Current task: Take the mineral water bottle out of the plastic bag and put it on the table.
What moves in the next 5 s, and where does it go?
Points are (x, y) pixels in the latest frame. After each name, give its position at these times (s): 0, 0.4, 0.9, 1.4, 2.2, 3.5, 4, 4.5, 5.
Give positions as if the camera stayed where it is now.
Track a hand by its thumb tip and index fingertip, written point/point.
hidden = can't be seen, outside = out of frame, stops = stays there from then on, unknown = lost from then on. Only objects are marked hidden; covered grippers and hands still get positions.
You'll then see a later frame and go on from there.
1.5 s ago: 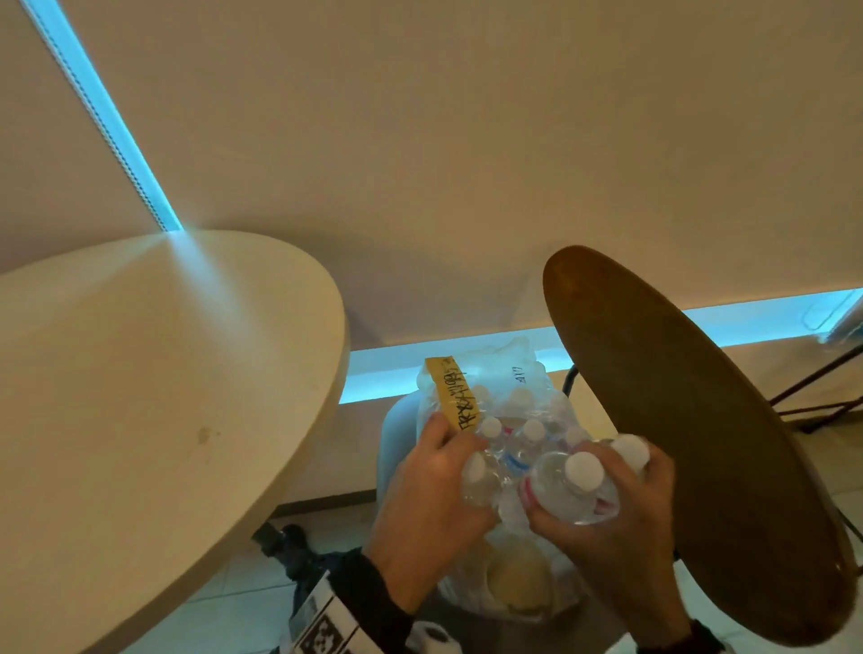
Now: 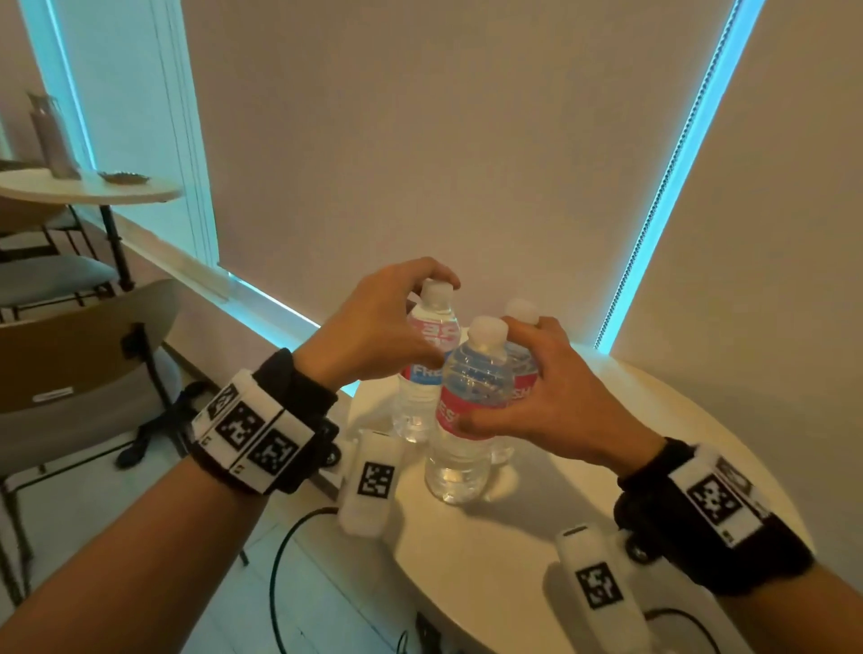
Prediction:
small water bottle with pink and blue label: (426, 361) (423, 355) (432, 338) stops
small water bottle with pink and blue label: (471, 410) (462, 399) (469, 389) stops
small water bottle with pink and blue label: (518, 371) (506, 369) (517, 330) stops
small water bottle with pink and blue label: hidden hidden hidden hidden outside (632, 489) (531, 435) (531, 434) (518, 431)
small water bottle with pink and blue label: hidden hidden hidden hidden outside (749, 449) (583, 395) (572, 386) (568, 387)
right hand: (452, 427)/(463, 349) (443, 413)/(459, 329) (723, 472)/(720, 383) outside outside (748, 467)/(814, 380) (561, 392)/(600, 326) (562, 406)/(596, 328) outside

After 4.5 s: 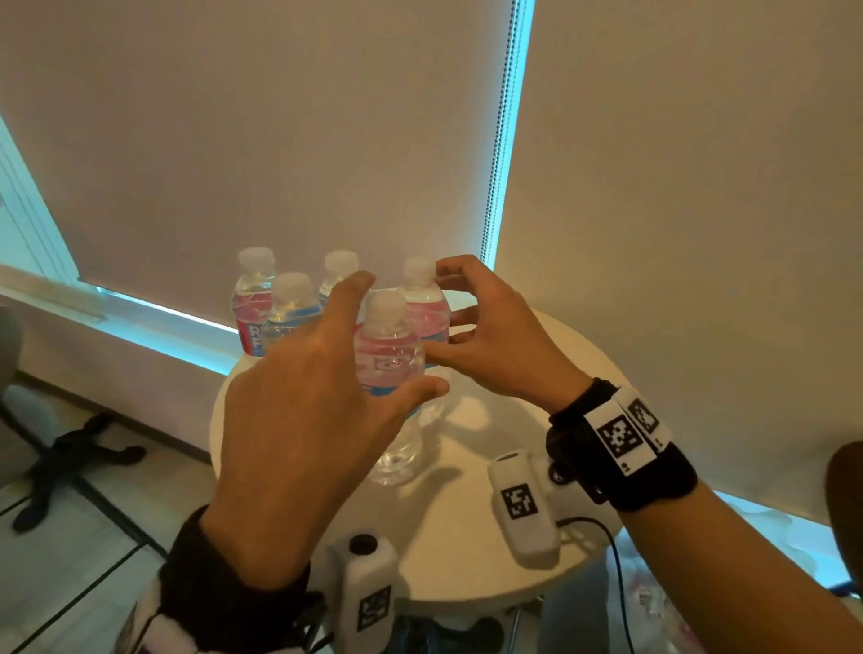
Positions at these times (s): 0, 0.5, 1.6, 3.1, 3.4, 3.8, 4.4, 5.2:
small water bottle with pink and blue label: hidden hidden (684, 606) (856, 587) (717, 430) (517, 398) (485, 388) (480, 401)
small water bottle with pink and blue label: hidden hidden (731, 625) outside outside (568, 360) (510, 325) (517, 351)
left hand: (463, 386)/(379, 279) outside/(767, 614) (733, 646)/(690, 588) outside (790, 502)/(749, 356) (557, 423)/(507, 319) (554, 430)/(461, 355) outside
right hand: (403, 351)/(428, 270) (750, 503)/(770, 463) (714, 626)/(738, 592) outside outside (553, 335)/(563, 293) (494, 320)/(502, 280) (817, 616)/(833, 598)

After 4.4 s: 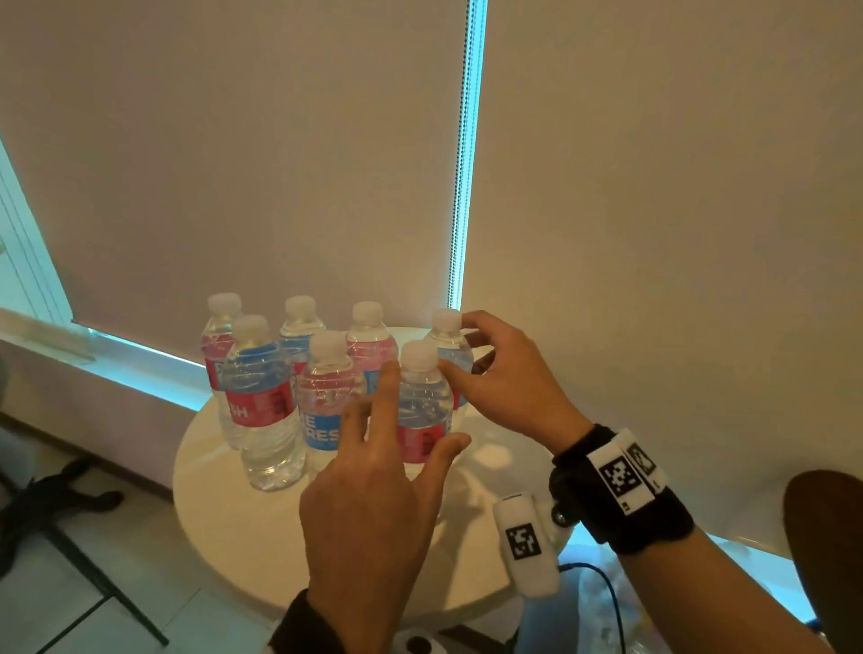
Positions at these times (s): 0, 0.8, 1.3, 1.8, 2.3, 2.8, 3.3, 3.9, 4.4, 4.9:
small water bottle with pink and blue label: hidden hidden hidden hidden outside outside (703, 555) (513, 408) (495, 418) (488, 420)
small water bottle with pink and blue label: hidden hidden hidden hidden outside outside (841, 529) (553, 403) (524, 392) (525, 374)
left hand: (475, 454)/(398, 388) outside outside/(749, 641) outside/(720, 617) outside outside (789, 586)/(745, 496) (572, 401)/(533, 347) (558, 374)/(494, 312) (628, 469)/(610, 464)
right hand: (431, 357)/(441, 321) (752, 643)/(768, 624) outside outside outside outside (838, 536)/outside (543, 388)/(552, 350) (516, 369)/(518, 331) (638, 409)/(644, 376)

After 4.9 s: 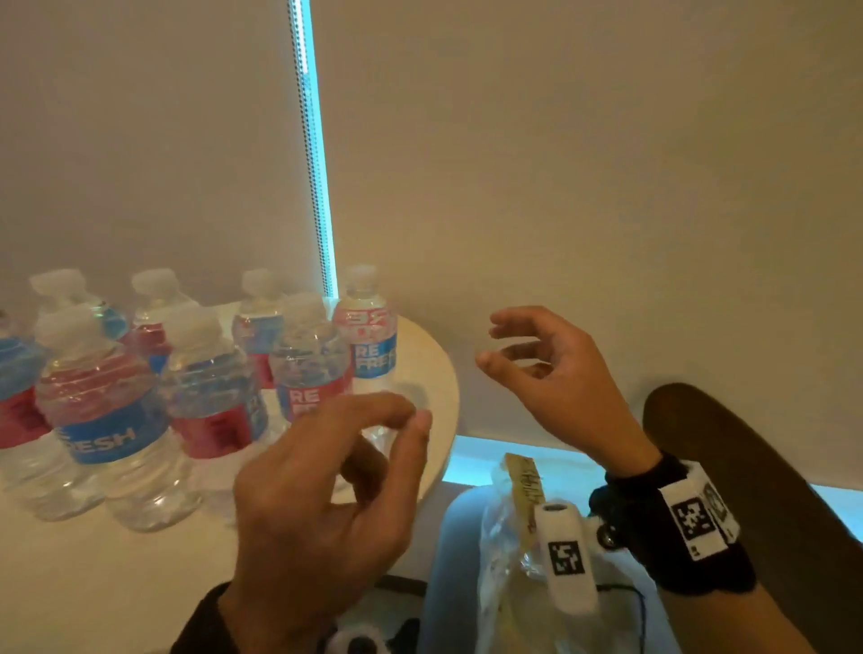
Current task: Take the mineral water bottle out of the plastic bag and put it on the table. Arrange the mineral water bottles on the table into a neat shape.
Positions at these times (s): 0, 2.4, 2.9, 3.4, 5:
small water bottle with pink and blue label: hidden hidden hidden outside (219, 243)
small water bottle with pink and blue label: hidden hidden hidden outside (245, 241)

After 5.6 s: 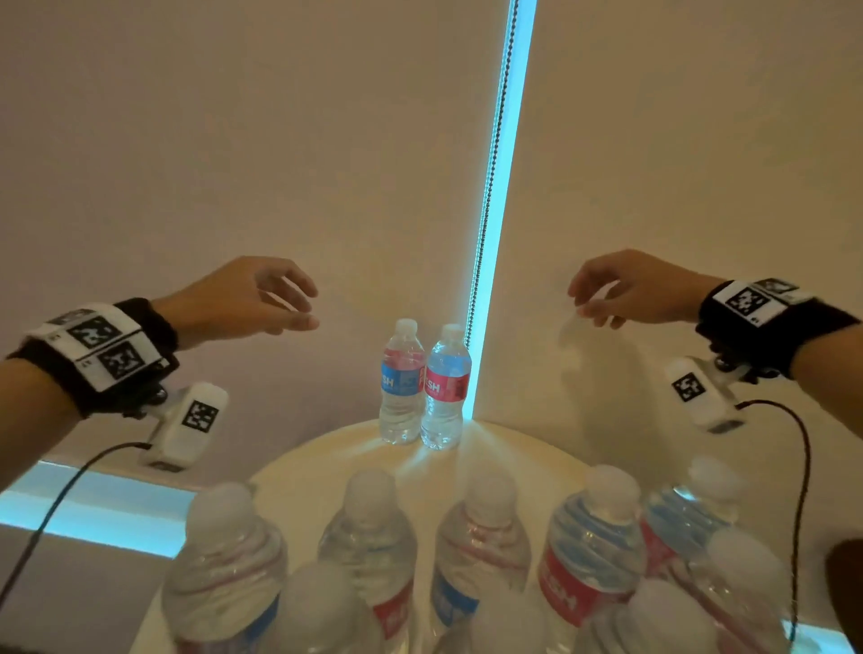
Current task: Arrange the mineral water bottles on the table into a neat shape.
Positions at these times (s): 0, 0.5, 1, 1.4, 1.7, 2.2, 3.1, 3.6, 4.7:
small water bottle with pink and blue label: (224, 580) (224, 580) (223, 616) (248, 518) (370, 398) (491, 391) (495, 395) stops
small water bottle with pink and blue label: (591, 556) (591, 556) (591, 556) (591, 556) (591, 556) (591, 556) (591, 556) (591, 556) (597, 535)
small water bottle with pink and blue label: (688, 512) (688, 512) (692, 521) (690, 500) (622, 422) (552, 405) (541, 397) (546, 403) (546, 403)
left hand: (326, 323)/(318, 303) (128, 406)/(191, 377) outside/(242, 509) (246, 546)/(275, 450) (391, 401)/(394, 333) (517, 386)/(518, 340) (525, 386)/(521, 335) (468, 323)/(486, 313) (386, 496)/(399, 467)
right hand: (582, 309)/(577, 302) (842, 539)/(737, 401) (775, 622)/(702, 464) (745, 560)/(688, 433) (631, 412)/(633, 347) (548, 383)/(556, 336) (532, 380)/(542, 340) (584, 379)/(594, 332) (612, 485)/(560, 463)

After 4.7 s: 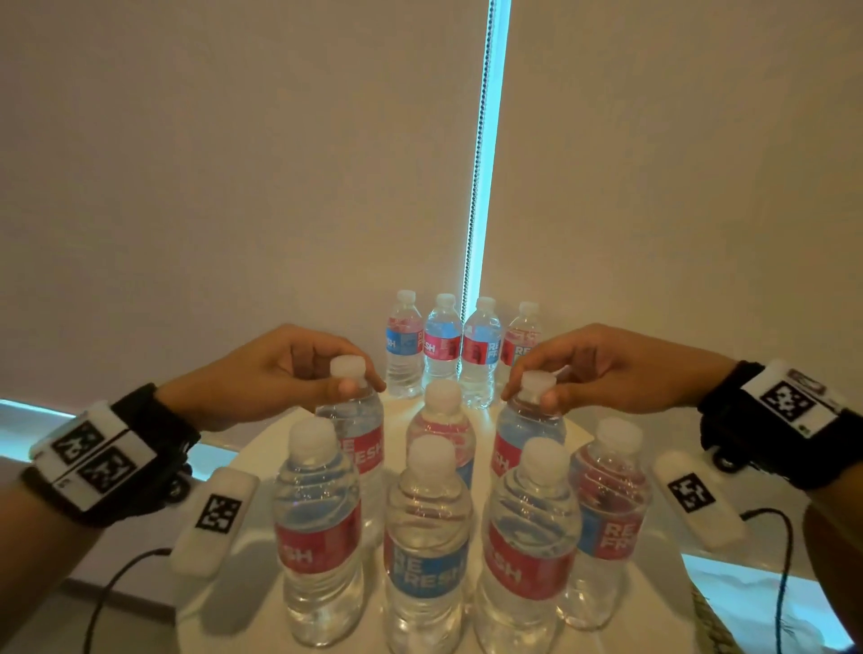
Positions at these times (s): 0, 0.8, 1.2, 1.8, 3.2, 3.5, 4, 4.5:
small water bottle with pink and blue label: (320, 533) (320, 533) (320, 533) (320, 533) (314, 468) (365, 381) (475, 367) (479, 369)
small water bottle with pink and blue label: (355, 432) (389, 360) (395, 361) (396, 361) (408, 360) stops
small water bottle with pink and blue label: (527, 432) (445, 357) (437, 364) (436, 363) (455, 353) stops
small water bottle with pink and blue label: (603, 519) (603, 519) (603, 519) (603, 519) (605, 494) (587, 393) (536, 372) (522, 373)
left hand: (363, 387)/(379, 379) (410, 312)/(406, 311) (415, 317)/(412, 315) (407, 315)/(397, 299) (329, 491)/(327, 373) (377, 380)/(380, 301) (491, 358)/(482, 306) (503, 363)/(491, 312)
right hand: (538, 393)/(504, 382) (441, 307)/(446, 305) (430, 317)/(436, 317) (440, 315)/(444, 295) (603, 520)/(596, 405) (579, 403)/(583, 316) (527, 368)/(535, 306) (508, 371)/(520, 313)

